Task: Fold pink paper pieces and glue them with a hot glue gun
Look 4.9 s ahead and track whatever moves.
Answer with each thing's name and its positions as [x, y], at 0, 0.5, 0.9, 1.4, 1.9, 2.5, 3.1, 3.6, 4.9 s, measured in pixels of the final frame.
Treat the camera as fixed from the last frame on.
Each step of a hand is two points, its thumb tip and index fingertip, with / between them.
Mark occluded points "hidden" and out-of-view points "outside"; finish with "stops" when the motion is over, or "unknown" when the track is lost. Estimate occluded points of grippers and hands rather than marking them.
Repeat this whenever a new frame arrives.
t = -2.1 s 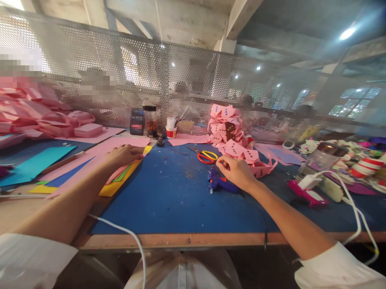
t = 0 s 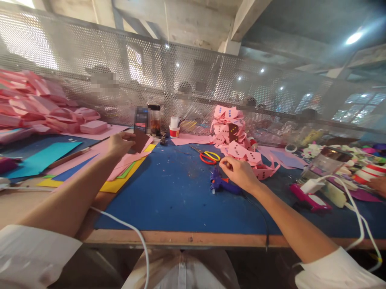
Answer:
triangular pink paper sheet: [125, 163] [125, 163] [125, 163] [125, 163] [123, 165] [137, 155] [176, 157] [174, 153] [180, 163]
small brown paper rectangle: [138, 143] [132, 136] [127, 129] hidden hidden hidden [124, 148] stops
blue hot glue gun: [223, 183] [223, 183] [223, 183] [223, 183] [223, 183] [223, 183] [223, 183] [223, 183] [277, 208]
left hand: [135, 143]/[135, 136] [131, 136]/[129, 131] [126, 132]/[125, 130] [129, 142]/[122, 134] [142, 153]/[141, 151] unknown
right hand: [223, 164]/[221, 165] [220, 150]/[220, 152] [210, 147]/[211, 150] [149, 149]/[147, 150] [146, 153]/[143, 152] [176, 128]/[172, 129] [214, 144]/[212, 143] [231, 165]/[228, 162] [290, 213]/[282, 205]

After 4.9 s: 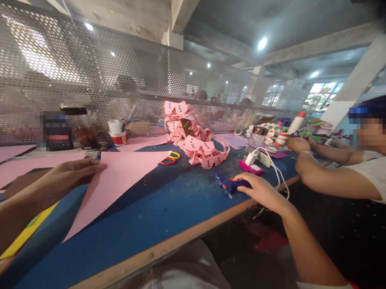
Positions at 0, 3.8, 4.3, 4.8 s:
triangular pink paper sheet: [116, 178] [96, 190] stops
blue hot glue gun: [232, 185] [222, 177] stops
bunch of dotted pink paper strips: [206, 152] [187, 143] [188, 145] [190, 146]
left hand: [107, 170]/[105, 169] [88, 180]/[89, 180] stops
right hand: [239, 186]/[234, 182] [195, 148]/[194, 138] [195, 152]/[190, 138] [195, 157]/[188, 137]

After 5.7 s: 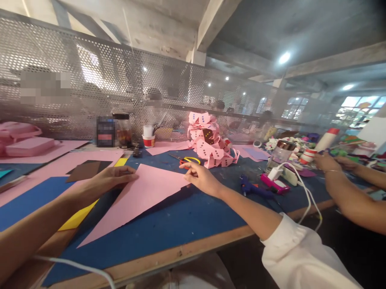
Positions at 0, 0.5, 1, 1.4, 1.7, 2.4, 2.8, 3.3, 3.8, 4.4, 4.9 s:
triangular pink paper sheet: [142, 193] [149, 189] [146, 187] [153, 180] [163, 178] [163, 179] [166, 182] stops
left hand: [141, 180]/[139, 178] [142, 179]/[137, 176] [140, 177]/[141, 176] [142, 177]/[141, 176] [148, 194]/[150, 183] [150, 189]/[150, 191] [151, 192]/[151, 195] [153, 195]/[150, 198] [156, 197]/[152, 199] [158, 195]/[152, 198] [158, 195]/[152, 198]
right hand: [185, 177]/[180, 169] [189, 172]/[185, 173] [185, 187]/[181, 181] [186, 178]/[186, 179] [187, 173]/[189, 175] [185, 180]/[184, 178] [180, 191]/[182, 190] stops

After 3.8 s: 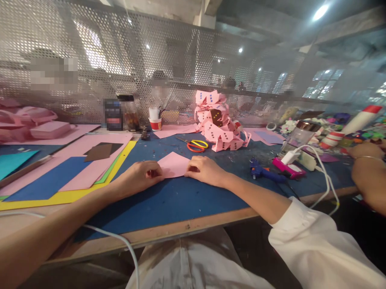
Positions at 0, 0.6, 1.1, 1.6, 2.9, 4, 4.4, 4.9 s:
left hand: [164, 176]/[160, 178] [166, 176]/[161, 178] [166, 175]/[161, 178] [174, 173]/[170, 175] [179, 173]/[171, 175] stops
right hand: [186, 175]/[189, 172] [186, 173]/[189, 173] [186, 173]/[189, 173] [187, 173]/[189, 172] [192, 174]/[194, 172] [199, 172]/[201, 171] [195, 172]/[196, 171] [195, 173]/[196, 171]

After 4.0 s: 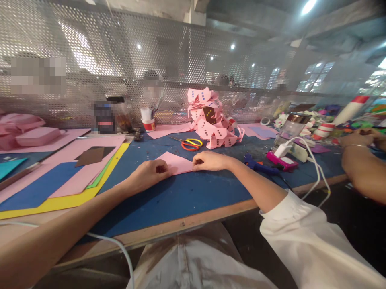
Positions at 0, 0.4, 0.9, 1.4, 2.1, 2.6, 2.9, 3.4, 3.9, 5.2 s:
left hand: [174, 172]/[166, 175] [173, 171]/[166, 175] [173, 171]/[166, 174] [159, 175]/[158, 175] [151, 178]/[150, 180] [153, 176]/[150, 177] [151, 176]/[148, 177] [147, 179]/[142, 181] [149, 179]/[145, 180] [162, 174]/[173, 176]
right hand: [194, 170]/[196, 170] [189, 170]/[191, 169] [189, 172]/[190, 169] [191, 169]/[192, 168] [189, 170]/[190, 169] [185, 170]/[189, 169] [186, 170]/[189, 169] [186, 170]/[189, 169] [186, 170]/[189, 169] [183, 170]/[185, 170]

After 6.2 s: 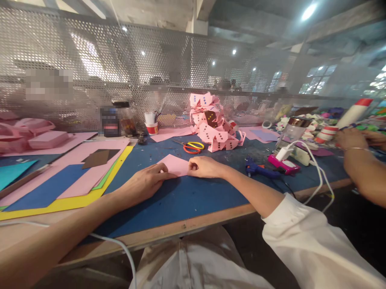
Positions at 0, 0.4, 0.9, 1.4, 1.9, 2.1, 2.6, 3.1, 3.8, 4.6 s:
left hand: [161, 178]/[177, 177] [175, 178]/[177, 180] [180, 179]/[185, 177] [181, 179]/[192, 175] [180, 179]/[192, 174] [180, 179]/[192, 174] [180, 179]/[192, 174] [181, 178]/[192, 174] [181, 178]/[192, 174] [179, 177]/[185, 178]
right hand: [190, 174]/[191, 171] [191, 173]/[191, 171] [193, 172]/[191, 171] [194, 172]/[193, 171] [194, 173]/[193, 171] [194, 172]/[193, 171] [199, 171]/[196, 171] [204, 171]/[200, 170] [212, 168]/[205, 169] [192, 171]/[191, 169]

